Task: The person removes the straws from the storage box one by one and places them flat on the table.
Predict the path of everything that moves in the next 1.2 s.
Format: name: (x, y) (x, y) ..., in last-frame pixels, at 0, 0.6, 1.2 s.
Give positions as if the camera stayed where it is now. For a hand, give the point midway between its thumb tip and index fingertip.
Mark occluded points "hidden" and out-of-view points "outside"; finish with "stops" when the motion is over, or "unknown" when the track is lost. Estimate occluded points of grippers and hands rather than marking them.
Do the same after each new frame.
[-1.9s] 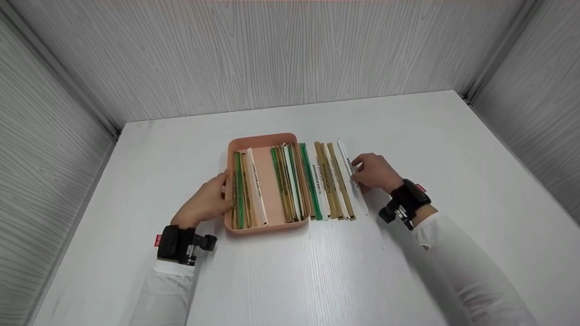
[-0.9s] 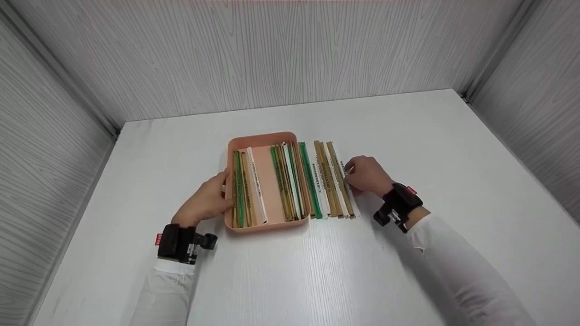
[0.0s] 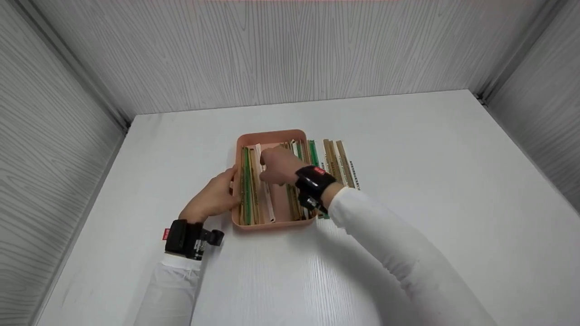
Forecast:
white paper-wrapped straw: (266, 183) (268, 181) (272, 152)
right hand: (262, 168) (260, 171) (267, 148)

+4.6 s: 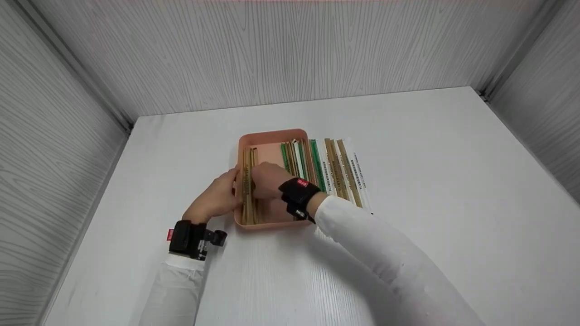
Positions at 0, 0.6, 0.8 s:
brown paper-wrapped straw: (257, 185) (271, 181) hidden
right hand: (254, 187) (263, 177) unknown

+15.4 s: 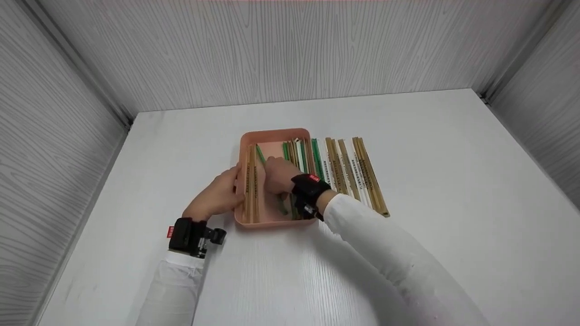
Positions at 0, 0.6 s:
green wrapped straw: (271, 179) (278, 155)
right hand: (264, 179) (276, 159)

